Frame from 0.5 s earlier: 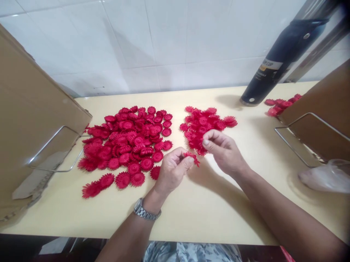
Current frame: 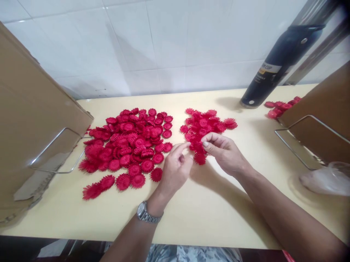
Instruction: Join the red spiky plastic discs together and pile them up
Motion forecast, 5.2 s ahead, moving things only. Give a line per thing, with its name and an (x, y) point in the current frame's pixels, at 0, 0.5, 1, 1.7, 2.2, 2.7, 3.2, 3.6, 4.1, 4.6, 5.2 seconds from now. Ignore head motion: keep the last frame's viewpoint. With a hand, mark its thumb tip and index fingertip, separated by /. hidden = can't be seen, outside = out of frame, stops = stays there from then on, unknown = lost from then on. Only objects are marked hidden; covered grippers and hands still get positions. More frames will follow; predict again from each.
red spiky plastic disc: (195, 147) (192, 155) (192, 155) (194, 152) (195, 153) (193, 154) (194, 153) (190, 155) (194, 154) (193, 152) (194, 149)
left hand: (193, 157)/(194, 145) (192, 154)/(191, 161) (191, 152)/(188, 164) (194, 157)/(194, 158) (191, 156)/(189, 161) (190, 152)/(188, 159) (192, 155)/(190, 156) (187, 153)/(184, 158) (190, 155)/(190, 157) (191, 156)/(189, 161) (194, 155)/(194, 150)
right hand: (201, 143)/(203, 147) (192, 153)/(198, 159) (193, 153)/(199, 160) (196, 149)/(199, 159) (198, 143)/(208, 157) (197, 150)/(199, 145) (195, 151)/(202, 162) (213, 135)/(209, 131) (192, 154)/(195, 157) (195, 151)/(202, 161) (196, 151)/(194, 146)

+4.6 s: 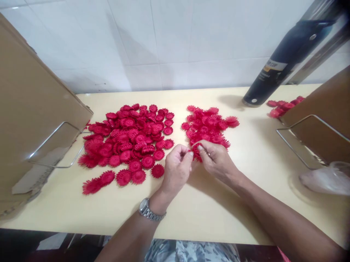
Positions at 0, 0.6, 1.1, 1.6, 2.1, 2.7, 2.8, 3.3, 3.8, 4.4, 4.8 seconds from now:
red spiky plastic disc: (157, 171) (157, 171) (157, 171) (157, 171) (157, 171) (157, 171) (157, 171) (157, 171) (158, 173) (166, 171) (201, 168)
left hand: (193, 153)/(190, 158) (196, 152)/(196, 146) (193, 152)/(191, 159) (191, 149)/(186, 156) (188, 146)/(184, 154) (173, 140)/(177, 141) (161, 137)/(166, 138) (134, 154)/(139, 156) (150, 174)/(154, 173) (161, 171)/(158, 177) (200, 169)/(193, 173)
right hand: (196, 148)/(203, 158) (197, 148)/(196, 143) (197, 149)/(198, 153) (191, 155)/(192, 152) (223, 127)/(218, 124) (201, 151)/(194, 137) (199, 149)/(192, 140) (196, 127)/(188, 129) (166, 165)/(169, 166) (207, 132)/(200, 130) (205, 172)/(203, 175)

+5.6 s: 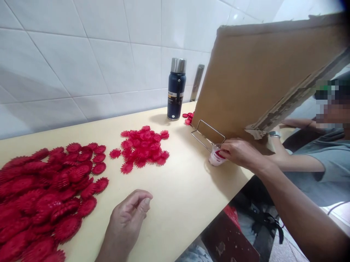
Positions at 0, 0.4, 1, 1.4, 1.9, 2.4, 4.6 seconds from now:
red spiky plastic disc: (220, 154) (222, 151) (223, 148) (222, 148) (124, 198) (98, 169) hidden
left hand: (149, 198)/(152, 200) (148, 199)/(150, 202) (151, 199)/(152, 204) (150, 195)/(151, 193) (117, 175)/(122, 192) (88, 173)/(110, 158) (66, 183)/(94, 162)
right hand: (221, 149)/(225, 156) (225, 145)/(229, 152) (231, 145)/(230, 147) (228, 146)/(226, 151) (128, 202)/(130, 203) (94, 164)/(95, 155) (75, 186)/(77, 167)

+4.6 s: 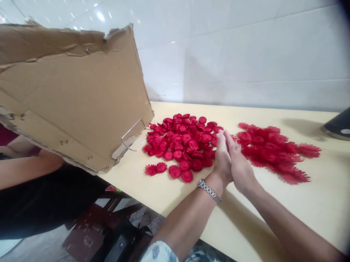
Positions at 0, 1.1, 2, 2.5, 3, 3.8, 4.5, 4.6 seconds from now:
red spiky plastic disc: hidden hidden hidden hidden hidden (255, 158) (245, 155) (246, 157)
right hand: (233, 141)/(225, 128) (242, 140)/(232, 122) (237, 149)/(225, 135) (247, 142)/(234, 125) (253, 143)/(253, 119) (278, 128)/(246, 123) (254, 162)/(250, 162) (255, 162)/(253, 164)

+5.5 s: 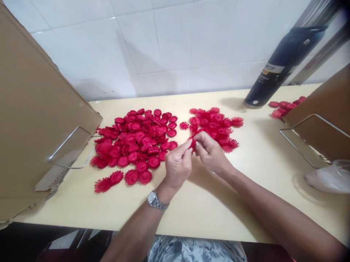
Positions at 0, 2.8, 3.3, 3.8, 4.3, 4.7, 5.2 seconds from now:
red spiky plastic disc: (192, 143) hidden (191, 146) (184, 148) (193, 150) (193, 148) (191, 151)
right hand: (194, 145)/(194, 147) (178, 128)/(172, 112) (192, 110)/(183, 104) (193, 151)/(184, 149) (194, 146)/(192, 139) (193, 156)/(198, 160) (201, 159)/(200, 164)

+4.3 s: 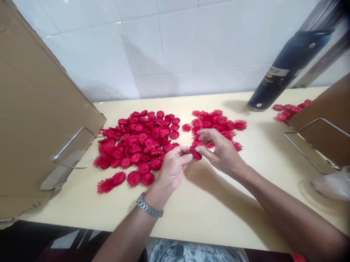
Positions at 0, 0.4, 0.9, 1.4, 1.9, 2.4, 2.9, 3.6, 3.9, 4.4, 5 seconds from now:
red spiky plastic disc: (196, 152) (196, 150) (194, 153) (192, 158) (196, 158) (199, 157) (198, 160) (195, 155) (197, 155) (193, 157) (192, 154)
left hand: (195, 155)/(193, 150) (194, 156)/(194, 156) (197, 160)/(194, 161) (194, 157)/(188, 151) (192, 154)/(189, 161) (193, 154)/(192, 161) (193, 152)/(192, 161) (195, 156)/(194, 155) (194, 154)/(194, 154) (191, 153)/(189, 156) (191, 151)/(188, 153)
right hand: (197, 148)/(195, 141) (196, 158)/(201, 162) (204, 161)/(203, 166) (200, 162)/(200, 166) (202, 154)/(199, 161) (194, 159)/(199, 163) (197, 154)/(203, 167) (199, 153)/(197, 159) (200, 152)/(200, 158) (202, 152)/(202, 158) (227, 133)/(222, 133)

